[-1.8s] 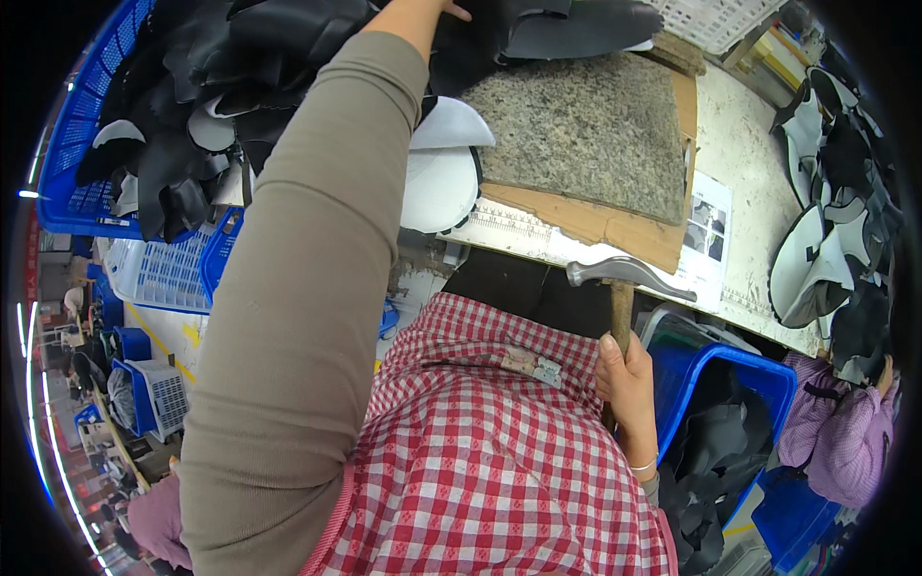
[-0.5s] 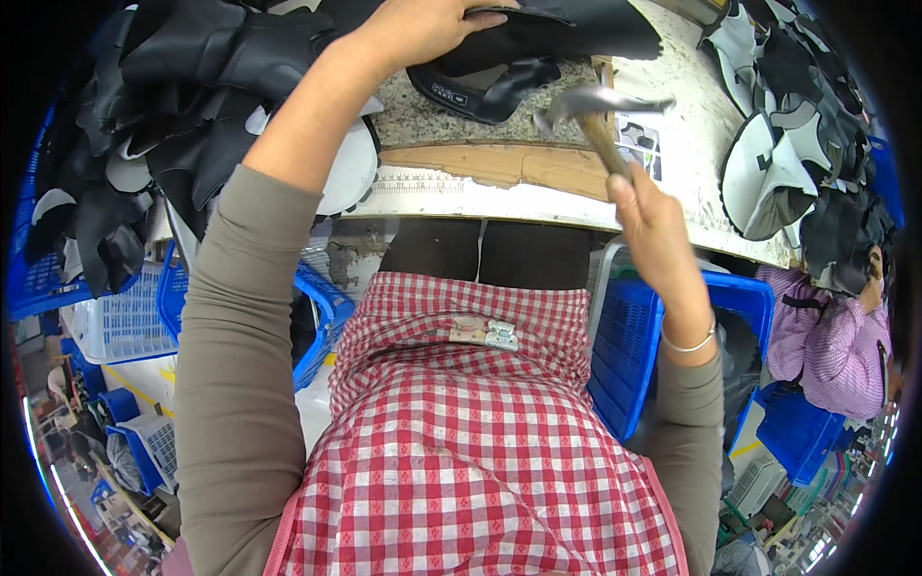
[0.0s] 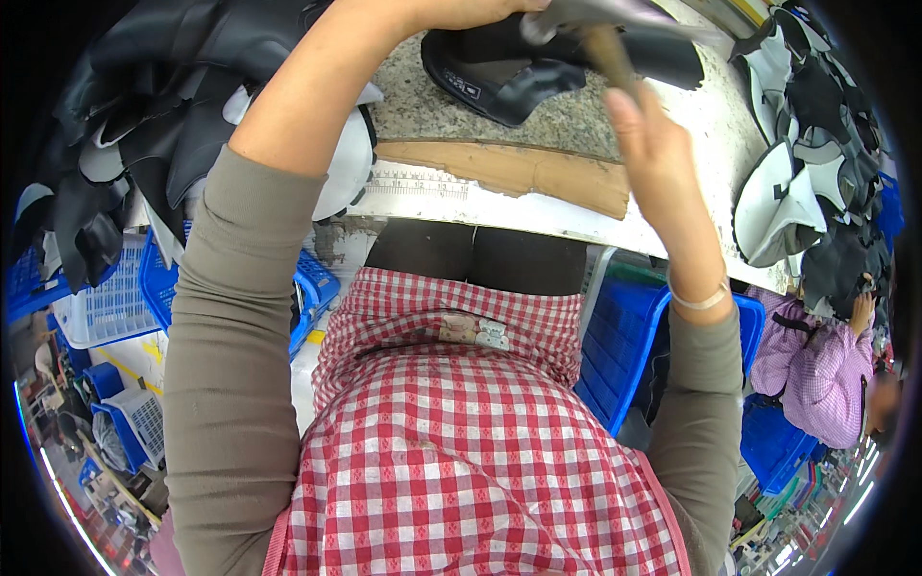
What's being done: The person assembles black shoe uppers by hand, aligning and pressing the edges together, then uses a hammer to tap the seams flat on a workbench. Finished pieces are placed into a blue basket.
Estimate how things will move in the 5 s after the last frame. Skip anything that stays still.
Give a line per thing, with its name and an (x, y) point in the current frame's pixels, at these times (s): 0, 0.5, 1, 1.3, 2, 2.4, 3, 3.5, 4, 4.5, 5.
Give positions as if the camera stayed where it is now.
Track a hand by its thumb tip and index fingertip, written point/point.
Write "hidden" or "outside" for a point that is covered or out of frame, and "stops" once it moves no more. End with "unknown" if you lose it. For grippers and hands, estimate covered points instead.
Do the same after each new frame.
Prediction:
hammer with wooden handle: (611, 55) (591, 101) (691, 83) (600, 148) (647, 91) (611, 108) (642, 219) (594, 294) (614, 295) (586, 262) (596, 245)
black shoe upper: (533, 60) (552, 33) (494, 35) (473, 67) (498, 56) (496, 61) (509, 1) (220, 358) stops
left hand: (543, 5)/outside (486, 71)/(445, 20) outside (491, 77)/(547, 13) (492, 100)/(503, 16) (491, 92)/(495, 8) (363, 70)/outside outside outside outside unknown
right hand: (584, 95)/(609, 118) (591, 123)/(609, 137) (686, 157)/(687, 161) (601, 175)/(614, 179) (644, 130)/(652, 146) (612, 138)/(628, 146) (635, 260)/(612, 255) (589, 336)/(577, 336) (604, 326)/(586, 337) (580, 294)/(565, 314) (591, 275)/(575, 297)

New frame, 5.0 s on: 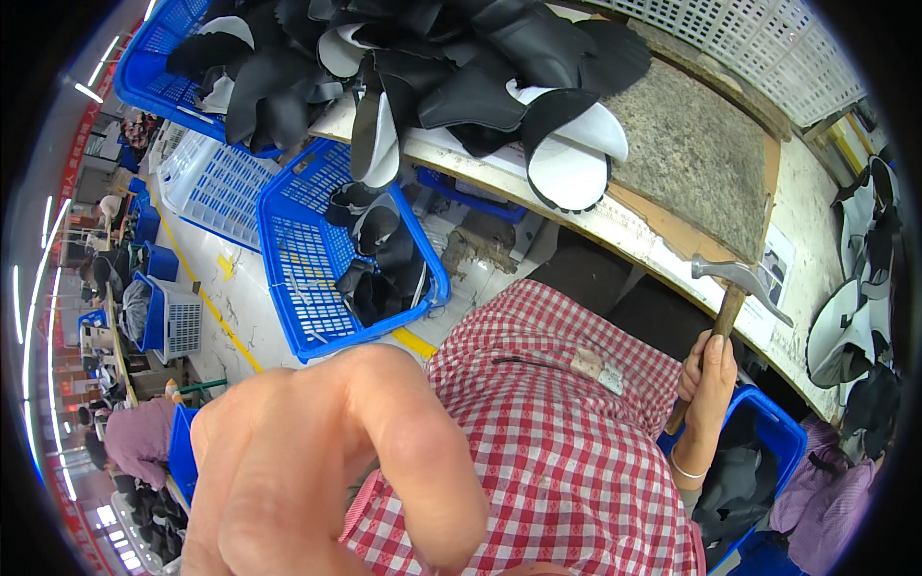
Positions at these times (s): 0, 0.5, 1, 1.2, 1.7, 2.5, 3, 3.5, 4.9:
hammer with wooden handle: (728, 311) (729, 318) (730, 305) (725, 295) (733, 286) (738, 237) (748, 221) (760, 199) (731, 236)
black shoe upper: (468, 14) (468, 14) outside outside (735, 147) (758, 178) (737, 187) (726, 175) (695, 150)
left hand: outside outside (471, 3)/outside outside (672, 98)/(731, 107) (719, 169)/(748, 174) (746, 172)/(739, 155) (748, 150)/(712, 141) (690, 129)/(730, 107)
right hand: (719, 333)/(701, 350) (719, 340)/(701, 358) (719, 323)/(702, 341) (716, 312)/(702, 331) (723, 307)/(714, 317) (730, 245)/(740, 255) (749, 245)/(755, 257) (736, 223)/(746, 232) (727, 259)/(737, 266)

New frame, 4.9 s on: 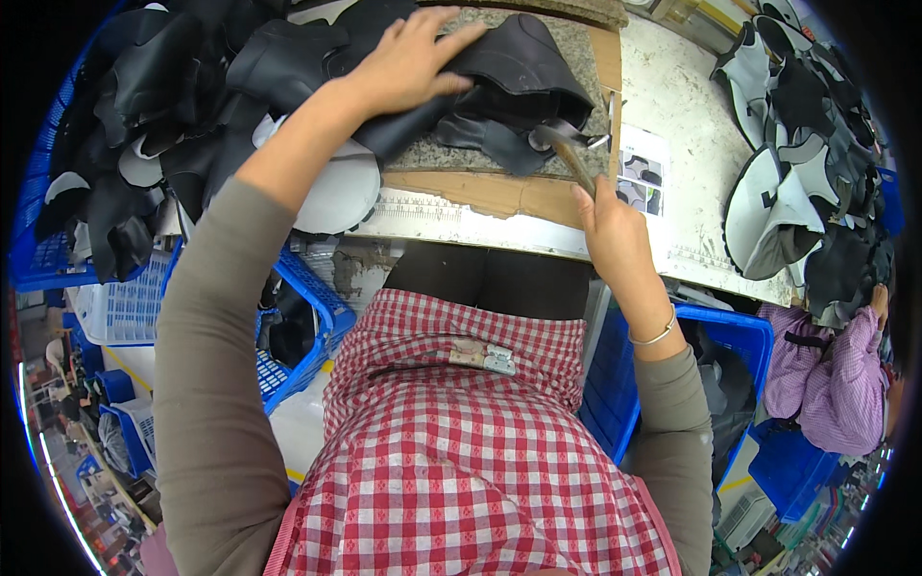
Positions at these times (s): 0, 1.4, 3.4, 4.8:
hammer with wooden handle: (573, 161) (533, 114) (519, 128) (647, 101)
black shoe upper with white lining: (295, 173) (295, 173) (534, 87) (392, 73)
left hand: (470, 68)/(507, 19) (495, 72)/(501, 38) (441, 86)/(498, 53) outside
right hand: (574, 190)/(595, 191) (540, 135)/(566, 139) (522, 152)/(555, 161) (632, 164)/(640, 169)

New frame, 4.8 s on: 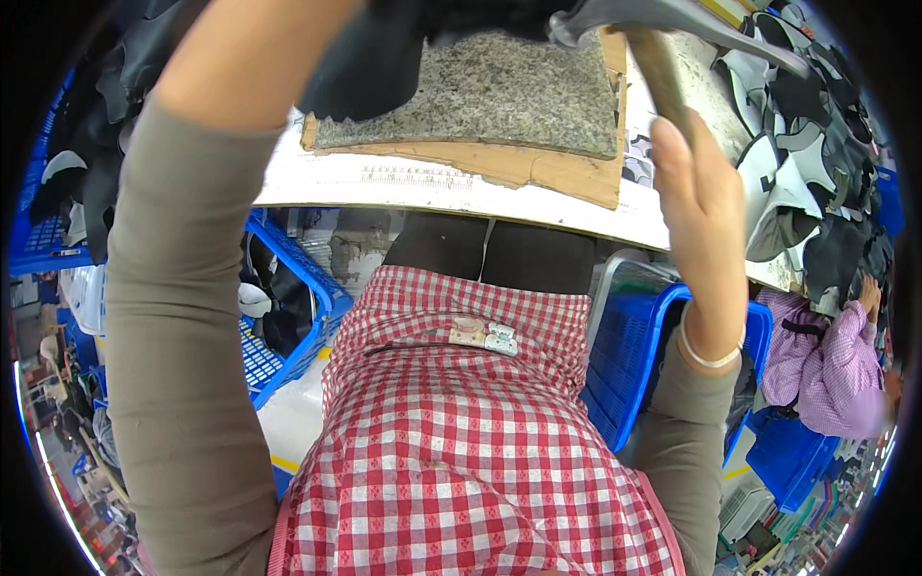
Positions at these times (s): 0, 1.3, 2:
hammer with wooden handle: (657, 72) (564, 93) (525, 109)
black shoe upper with white lining: (403, 43) (463, 87) (457, 99)
left hand: outside (470, 65)/(482, 20) (423, 96)/(440, 45)
right hand: (645, 129)/(650, 138) (572, 119)/(599, 132) (539, 146)/(556, 148)

